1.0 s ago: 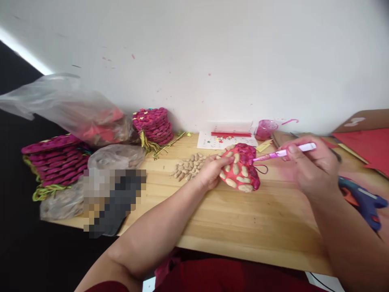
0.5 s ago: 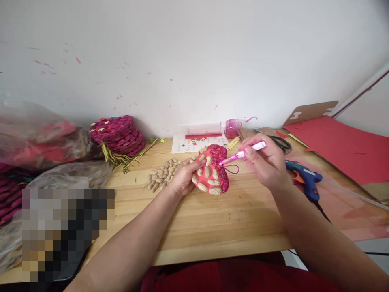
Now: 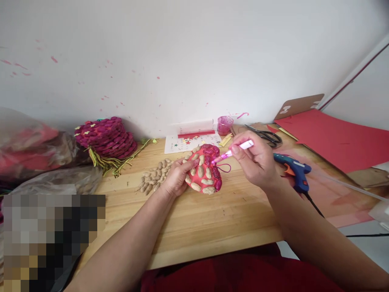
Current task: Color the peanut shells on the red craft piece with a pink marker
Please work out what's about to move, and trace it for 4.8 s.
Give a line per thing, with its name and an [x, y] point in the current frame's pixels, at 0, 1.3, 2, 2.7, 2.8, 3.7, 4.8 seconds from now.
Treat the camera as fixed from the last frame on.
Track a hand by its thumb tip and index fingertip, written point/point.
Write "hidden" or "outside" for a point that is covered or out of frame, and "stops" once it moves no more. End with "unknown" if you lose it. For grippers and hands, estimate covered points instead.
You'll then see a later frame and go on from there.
red heart craft with peanut shells: [204, 169] [205, 164] [205, 158] [199, 153] [200, 155] [205, 156] [205, 158]
pink and white marker: [232, 152] [249, 127] [230, 112] [232, 112] [244, 106] [219, 147] [223, 145]
left hand: [203, 161]/[199, 164] [198, 152]/[193, 164] [198, 150]/[196, 162] [205, 158]/[200, 163] [205, 157]/[201, 164] [207, 163]/[204, 170] [207, 164]/[205, 171]
right hand: [232, 148]/[233, 149] [251, 119]/[253, 123] [220, 118]/[226, 119] [230, 111]/[233, 113] [241, 102]/[243, 105] [218, 146]/[217, 147] [222, 142]/[221, 144]

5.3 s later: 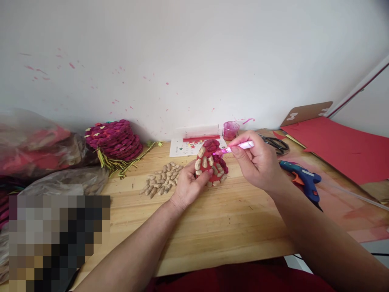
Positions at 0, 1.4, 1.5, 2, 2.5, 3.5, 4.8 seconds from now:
pink and white marker: [233, 148] [229, 149] [229, 150] [228, 151] [228, 149] [229, 152] [218, 163]
left hand: [214, 170]/[210, 175] [213, 166]/[204, 174] [210, 164]/[201, 172] [208, 160]/[204, 163] [208, 162]/[206, 163] [209, 162]/[207, 167] [207, 165]/[206, 170]
right hand: [232, 147]/[231, 149] [232, 146]/[231, 147] [230, 148]/[229, 150] [229, 147]/[228, 150] [229, 147]/[227, 149] [229, 147]/[228, 150] [215, 164]/[214, 166]

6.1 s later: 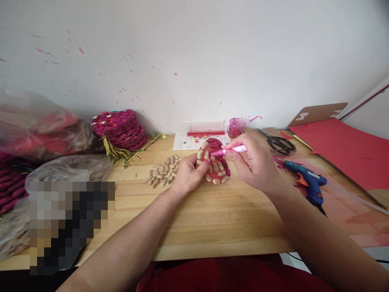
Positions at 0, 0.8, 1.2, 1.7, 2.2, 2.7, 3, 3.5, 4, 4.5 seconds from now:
right hand: [230, 150]/[230, 151] [227, 154]/[225, 155] [225, 152]/[224, 152] [224, 155]/[222, 156] [228, 151]/[230, 154] [227, 150]/[230, 152] [230, 148]/[232, 150] [227, 152]/[231, 154] [223, 152]/[224, 152] [225, 152]/[227, 154]

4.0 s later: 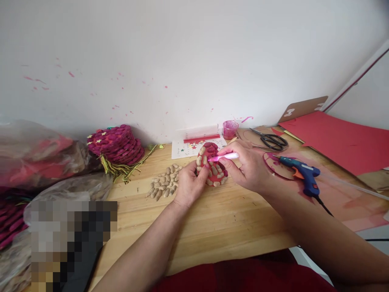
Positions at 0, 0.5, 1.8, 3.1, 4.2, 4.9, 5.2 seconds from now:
pink and white marker: [223, 157] [224, 158] [226, 160] [226, 161] [228, 158] [230, 154] [231, 155]
right hand: [220, 158]/[221, 157] [221, 157]/[224, 159] [221, 159]/[224, 162] [222, 160]/[225, 163] [223, 157]/[227, 161] [227, 152]/[230, 155] [227, 153]/[231, 157]

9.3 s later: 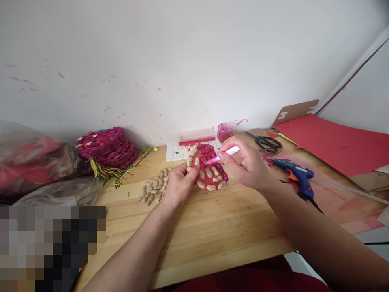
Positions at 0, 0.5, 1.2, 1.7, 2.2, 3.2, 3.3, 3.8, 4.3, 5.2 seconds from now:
left hand: [204, 164]/[201, 174] [205, 163]/[202, 173] [204, 164]/[200, 178] [204, 165]/[200, 177] [203, 163]/[202, 170] [201, 161]/[198, 172] [201, 161]/[198, 172] [201, 161]/[197, 173] [198, 159]/[197, 167] [198, 159]/[199, 166]
right hand: [221, 153]/[224, 155] [221, 155]/[222, 156] [217, 159]/[220, 161] [221, 155]/[223, 158] [221, 153]/[224, 156] [222, 154]/[224, 155] [222, 153]/[225, 154] [222, 155]/[225, 156] [220, 157]/[222, 158] [220, 157]/[222, 159]

